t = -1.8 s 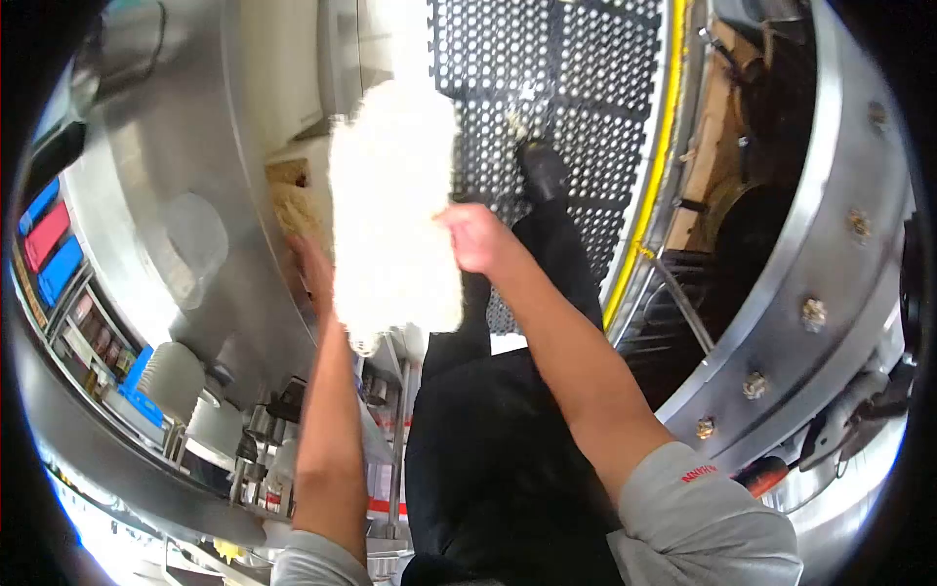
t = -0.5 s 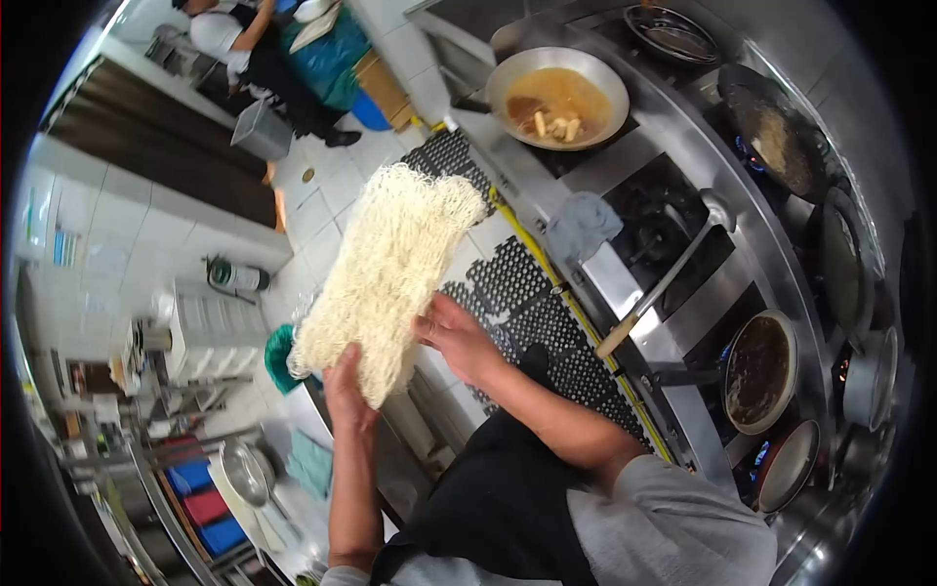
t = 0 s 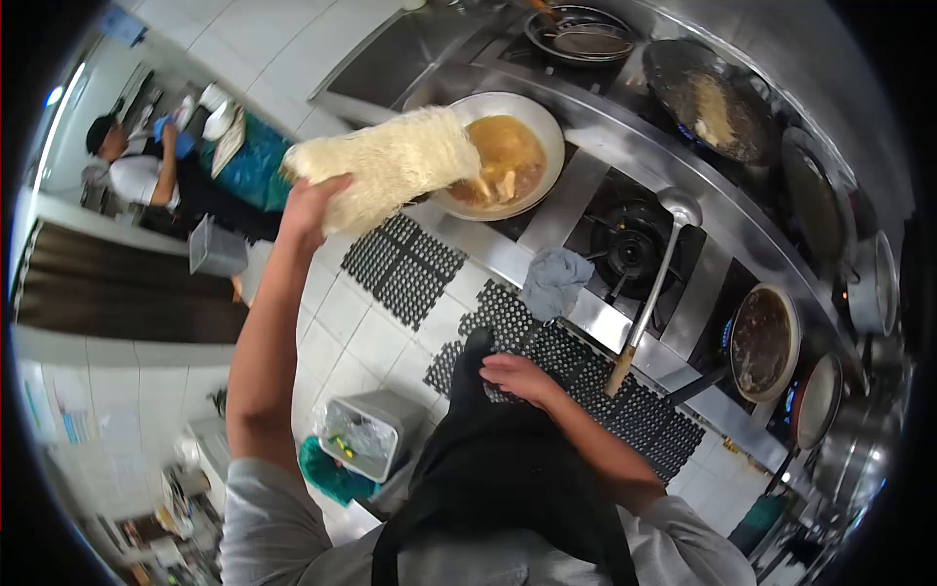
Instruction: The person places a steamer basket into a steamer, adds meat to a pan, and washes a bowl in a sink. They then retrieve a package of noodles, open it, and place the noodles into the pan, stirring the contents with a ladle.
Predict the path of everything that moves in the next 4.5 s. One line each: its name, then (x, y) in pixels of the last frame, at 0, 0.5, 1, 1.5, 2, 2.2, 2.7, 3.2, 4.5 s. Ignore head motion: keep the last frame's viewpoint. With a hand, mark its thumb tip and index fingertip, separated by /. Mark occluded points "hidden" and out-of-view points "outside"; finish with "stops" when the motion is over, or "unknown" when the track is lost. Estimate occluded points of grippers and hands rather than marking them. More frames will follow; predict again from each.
block of pale noodles: (384, 166) (460, 150) (468, 145) (481, 138) (465, 147) (463, 147) (482, 146) (474, 154) (474, 137)
long steel ladle with wooden grip: (653, 293) (653, 293) (653, 293) (653, 293) (653, 293) (653, 293) (653, 293) (653, 293) (544, 199)
left hand: (349, 181)/(347, 172) (435, 141)/(431, 134) (444, 127)/(445, 113) (464, 121)/(463, 100) (450, 139)/(451, 137) (453, 138)/(453, 134) (478, 140)/(472, 125) (464, 145)/(460, 142) (451, 137)/(465, 131)
right hand: (484, 370)/(484, 360) (548, 427)/(548, 423) (501, 470)/(499, 471) (469, 501)/(465, 501) (491, 511)/(486, 508) (481, 519)/(477, 516) (501, 506)/(497, 506) (535, 460)/(547, 456) (506, 289)/(528, 274)

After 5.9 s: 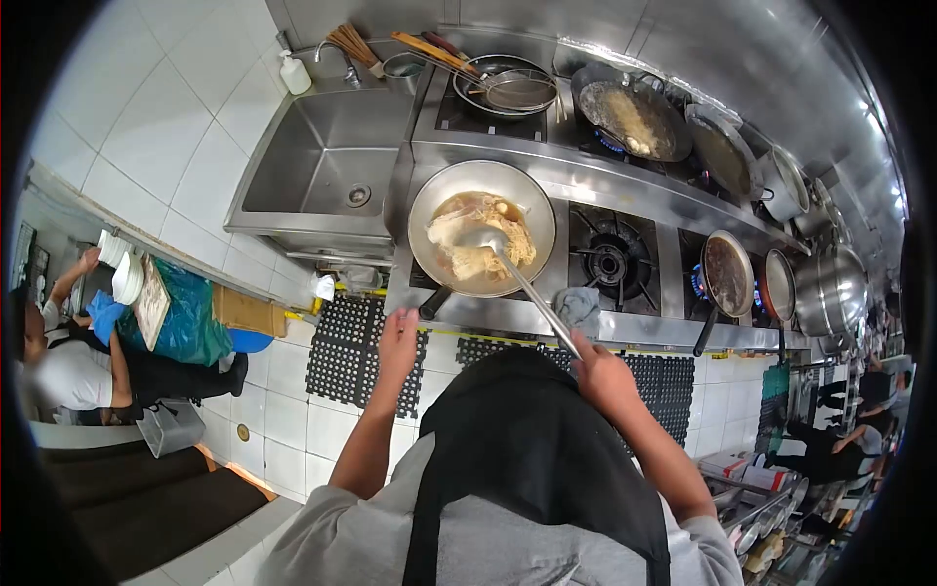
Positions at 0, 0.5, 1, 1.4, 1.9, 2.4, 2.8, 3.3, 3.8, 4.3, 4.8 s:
block of pale noodles: (480, 242) (481, 246) (492, 257) (484, 255) (481, 243) stops
long steel ladle with wooden grip: (530, 290) (538, 282) (516, 289) (534, 292) (517, 289) (593, 281) (641, 296) (666, 294) stops
grey cloth: (577, 309) (577, 309) (577, 309) (577, 309) (577, 309) (577, 309) (577, 309) (569, 307) (597, 199) (542, 327) (559, 203)
left hand: (412, 314)/(406, 313) (438, 292)/(443, 293) (449, 307)/(449, 300) (455, 315)/(445, 308) (468, 446)/(473, 442) (443, 480)/(441, 474) (428, 449)/(423, 444) (416, 403)/(411, 404) (377, 443)/(375, 447) (410, 405)/(410, 410) (602, 366)/(598, 366)
right hand: (577, 363)/(581, 333) (583, 350)/(579, 315) (564, 361)/(564, 325) (578, 364)/(578, 332) (575, 350)/(569, 318) (626, 354)/(635, 325) (644, 354)/(660, 335) (577, 317)/(582, 294) (599, 198)/(603, 198) (559, 321)/(557, 316) (578, 204)/(575, 199)

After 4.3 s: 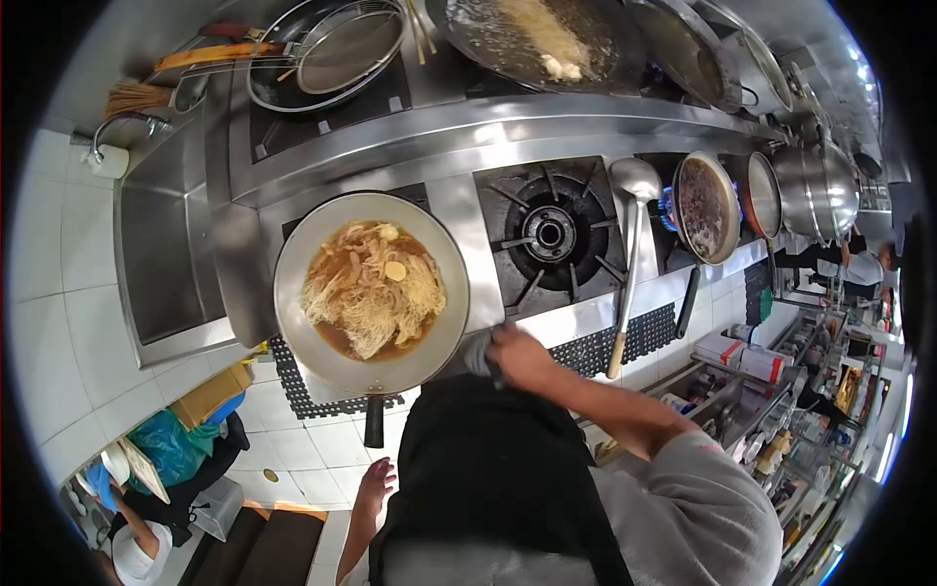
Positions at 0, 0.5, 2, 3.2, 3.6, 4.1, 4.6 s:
long steel ladle with wooden grip: (630, 264) (630, 264) (514, 277) (563, 239) (568, 239) (573, 255) (573, 255)
grey cloth: (485, 356) (462, 181) (531, 332) (628, 296) stops
mesh skimmer with metal handle: (347, 48) (347, 48) (347, 48) (347, 48) (335, 55) (323, 42) outside
left hand: (385, 464)/(389, 459) (567, 387)/(563, 378) (551, 341)/(538, 354) (207, 64)/(226, 69) (184, 68)/(193, 71) (386, 350)/(377, 277) (389, 483)/(385, 474)
right hand: (503, 357)/(498, 350) (487, 182)/(481, 174) (543, 353)/(541, 342) (588, 331)/(598, 312) (588, 316)/(610, 286) (323, 124)/(313, 145) (675, 183)/(675, 163)

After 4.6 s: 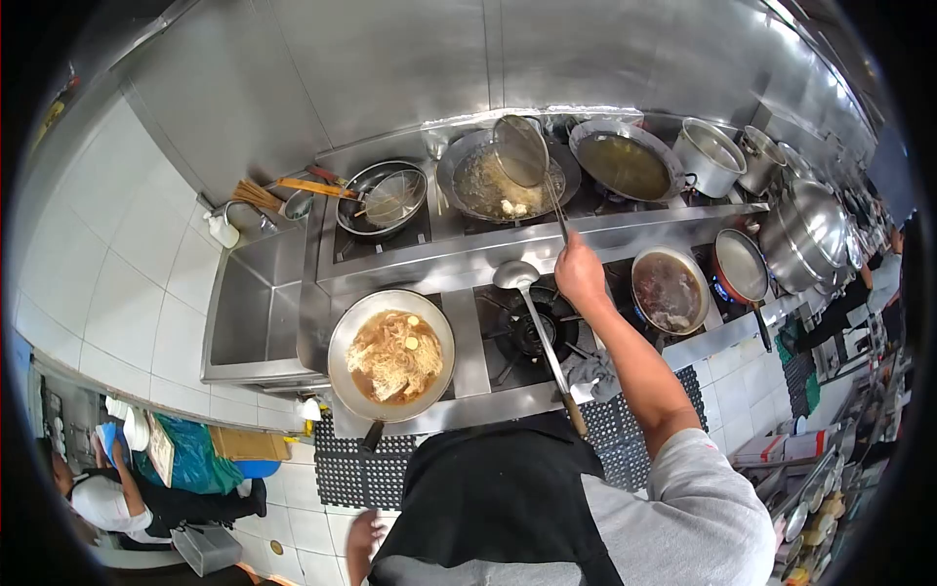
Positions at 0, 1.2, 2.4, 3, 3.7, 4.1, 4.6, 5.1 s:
long steel ladle with wooden grip: (543, 344) (543, 344) (543, 344) (543, 344) (541, 337) (537, 341) (436, 436) (419, 417)
mesh skimmer with metal handle: (521, 152) (532, 137) (503, 184) (396, 183) (395, 193) stops
small clump of pale fried pieces: (514, 208) (514, 208) (488, 191) (409, 178) (392, 209) stops
left hand: (374, 513)/(375, 509) (399, 530)/(390, 520) (372, 514)/(375, 512) (374, 523)/(378, 521) (378, 505)/(382, 503) (363, 463)/(377, 470) (361, 423)/(384, 432) (348, 417)/(355, 425)
right hand: (563, 251)/(567, 240) (570, 220)/(573, 217) (578, 226)/(567, 226) (426, 232)/(419, 234) (548, 378)/(560, 365) (546, 406)/(558, 403) (458, 495)/(454, 475) (444, 487)/(446, 461)

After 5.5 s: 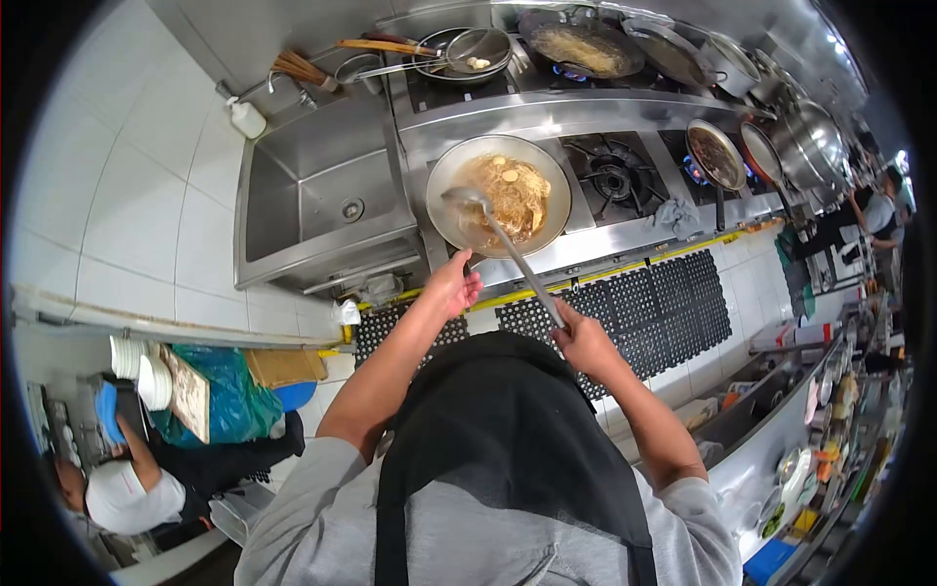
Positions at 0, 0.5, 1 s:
long steel ladle with wooden grip: (517, 258) (548, 258) (597, 207)
left hand: (470, 251)/(469, 264) (467, 252)/(472, 267) (463, 215)/(465, 224)
right hand: (562, 335)/(563, 303) (573, 340)/(581, 307) (612, 283)/(624, 252)

